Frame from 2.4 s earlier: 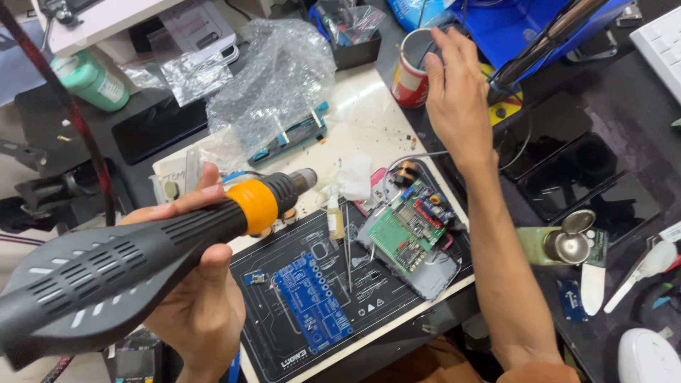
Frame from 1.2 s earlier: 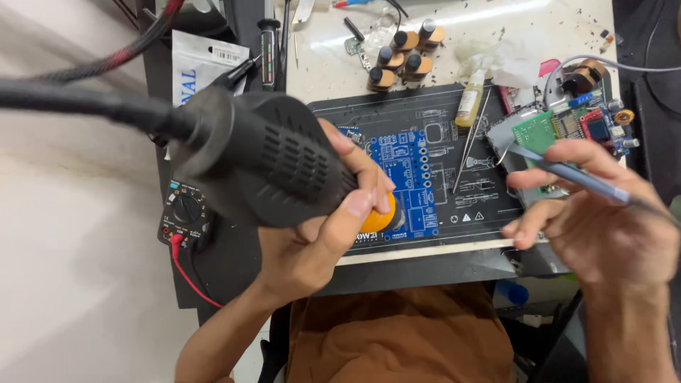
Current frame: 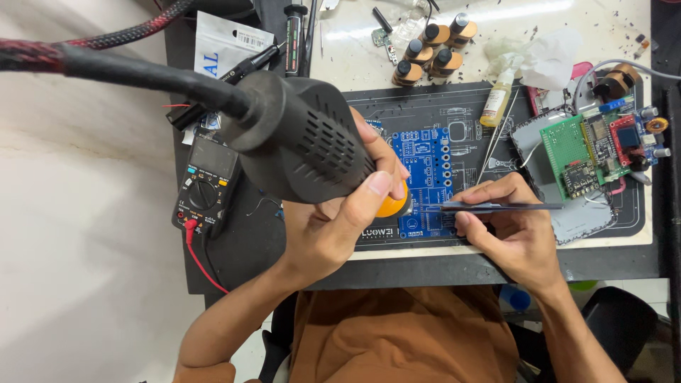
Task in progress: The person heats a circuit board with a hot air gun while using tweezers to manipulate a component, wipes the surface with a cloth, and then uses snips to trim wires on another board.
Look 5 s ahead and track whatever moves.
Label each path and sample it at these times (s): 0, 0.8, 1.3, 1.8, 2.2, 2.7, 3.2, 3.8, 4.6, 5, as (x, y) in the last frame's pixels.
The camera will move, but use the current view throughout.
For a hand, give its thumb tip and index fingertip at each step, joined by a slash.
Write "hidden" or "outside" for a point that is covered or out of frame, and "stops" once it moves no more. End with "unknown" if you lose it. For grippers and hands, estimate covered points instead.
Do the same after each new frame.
black hot air gun with orange collar: (314, 144) (299, 145) (298, 144) (301, 144) (300, 143) (296, 145) (290, 144) (304, 136) stops
right hand: (462, 219)/(472, 200) (459, 222)/(469, 207) (457, 222)/(465, 204) (465, 212)/(471, 199) (464, 211)/(468, 200) (466, 217)/(473, 205) (467, 206)/(472, 192) stops

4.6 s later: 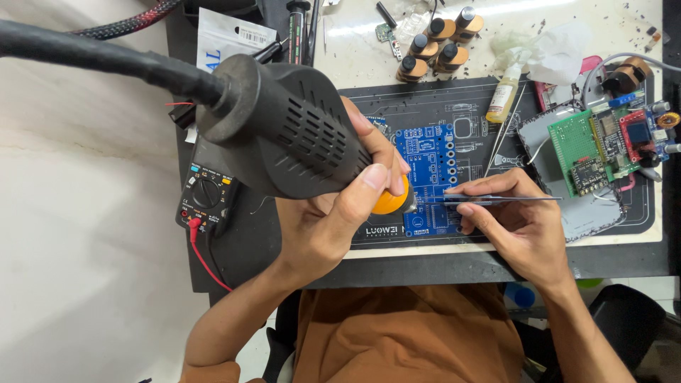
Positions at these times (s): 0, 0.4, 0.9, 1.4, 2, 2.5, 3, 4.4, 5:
black hot air gun with orange collar: (300, 134) (298, 134) (289, 137) (288, 134) (287, 128) (311, 122) (301, 110) stops
dark blue tweezers: (491, 199) (490, 203) (486, 227) (452, 262) (449, 263) (501, 234) (491, 233) (493, 213) (491, 215)
left hand: (377, 171)/(366, 137) (374, 171)/(363, 137) (373, 171)/(358, 132) (370, 171)/(358, 132) (369, 166)/(357, 132) (380, 161)/(369, 128) (371, 145)/(363, 118) (373, 144)/(364, 120) (375, 147)/(367, 122)
right hand: (466, 207)/(472, 192) (466, 206)/(473, 193) (457, 227)/(471, 212) (448, 248)/(439, 242) (451, 257)/(439, 249) (469, 227)/(492, 215) (457, 229)/(480, 218) (465, 213)/(476, 202) (464, 215)/(475, 204)

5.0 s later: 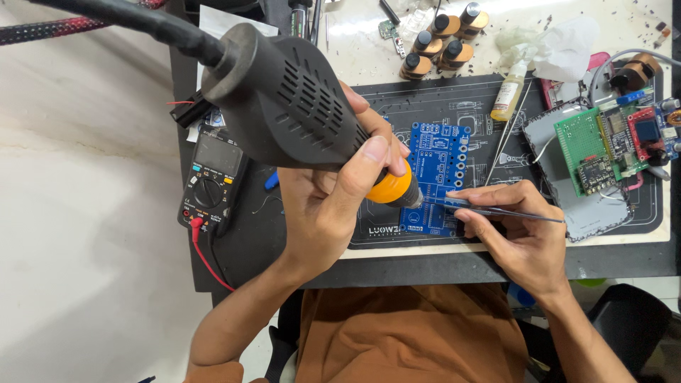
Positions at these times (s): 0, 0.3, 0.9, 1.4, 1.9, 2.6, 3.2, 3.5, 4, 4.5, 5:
dark blue tweezers: (495, 211) (504, 209) (513, 205) (515, 206) (514, 207) (501, 213) (505, 209) (505, 210) (505, 210) (497, 211) (495, 211)
right hand: (467, 211)/(478, 200) (476, 209)/(490, 198) (483, 206)/(500, 195) (488, 206)/(503, 195) (485, 207)/(500, 196) (474, 211)/(490, 202) (476, 210)/(491, 203) (477, 209)/(492, 202) (477, 209)/(493, 201) (471, 210)/(487, 202) (468, 214)/(479, 203)

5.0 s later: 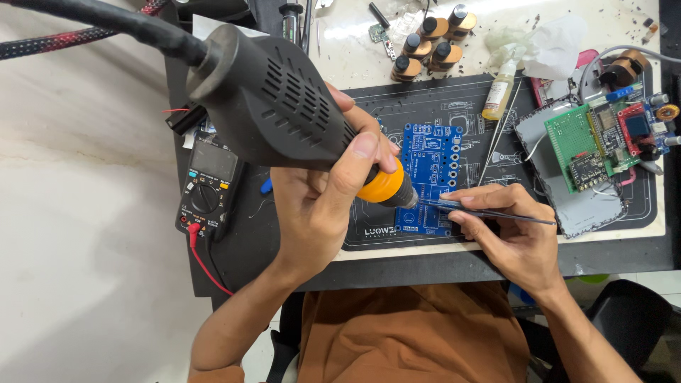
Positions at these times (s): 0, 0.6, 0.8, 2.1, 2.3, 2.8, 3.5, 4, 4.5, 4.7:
black hot air gun with orange collar: (285, 109) (286, 109) (284, 109) (284, 110) (285, 109) (202, 104) outside outside outside outside
dark blue tweezers: (486, 212) (486, 212) (486, 211) (486, 210) (487, 210) (503, 206) (536, 203) (534, 203) (596, 182) (679, 184)
left hand: (364, 139)/(354, 115) (364, 138)/(354, 114) (363, 140)/(353, 115) (363, 140)/(353, 116) (363, 140)/(353, 116) (296, 131)/(287, 93) outside outside outside outside
right hand: (460, 215)/(470, 204) (460, 213)/(470, 204) (460, 213)/(471, 204) (460, 212)/(470, 201) (461, 211)/(471, 202) (475, 206)/(487, 195) (501, 202)/(519, 191) (493, 203)/(504, 192) (624, 189)/(656, 164) outside

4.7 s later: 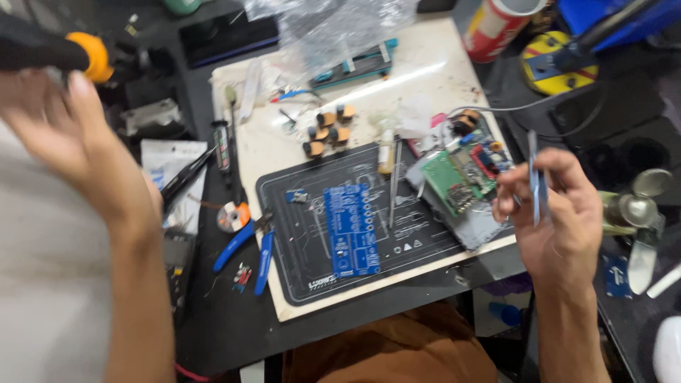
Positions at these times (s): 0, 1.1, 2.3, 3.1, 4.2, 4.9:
dark blue tweezers: (535, 181) hidden outside outside hidden hidden
white tissue cloth: (415, 115) (415, 115) (490, 223) outside (620, 217) (353, 239)
left hand: (90, 90)/(18, 62) (304, 206)/(295, 176) (470, 215)/(470, 203) (626, 252)/(641, 176) (533, 284)/(533, 208) (294, 247)/(294, 210)
right hand: (538, 180)/(537, 169) (534, 14)/(580, 1) (491, 235)/(489, 206) outside (622, 233)/(614, 219) (363, 258)/(328, 235)

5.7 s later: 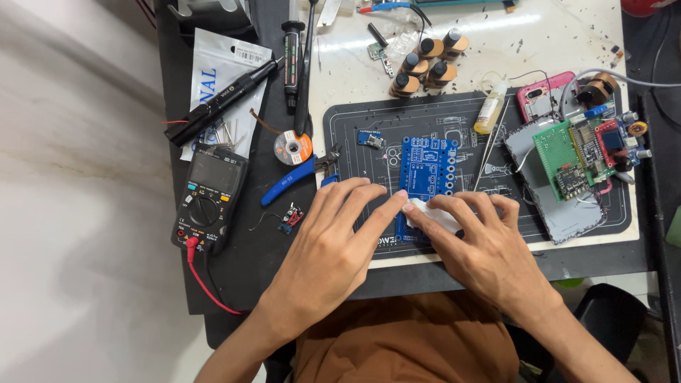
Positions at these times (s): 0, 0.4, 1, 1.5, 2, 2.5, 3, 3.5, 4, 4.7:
white tissue cloth: (431, 215) (432, 216) (443, 205) (425, 212) (430, 211) (429, 207) (421, 213) (420, 214) (420, 214) (416, 211)
left hand: (372, 232)/(399, 192) (366, 235)/(396, 191) (368, 228)/(390, 188) (372, 225)/(390, 187) (383, 228)/(405, 189) (390, 232)/(411, 194) (398, 235)/(425, 198) (413, 229)/(438, 198) (421, 222)/(449, 191) (412, 221)/(439, 189)
right hand: (439, 242)/(408, 207) (441, 244)/(409, 207) (467, 221)/(448, 197) (452, 229)/(429, 203) (437, 240)/(415, 199) (447, 237)/(426, 198) (418, 250)/(426, 206) (434, 246)/(427, 200) (432, 246)/(427, 207) (431, 246)/(421, 207)

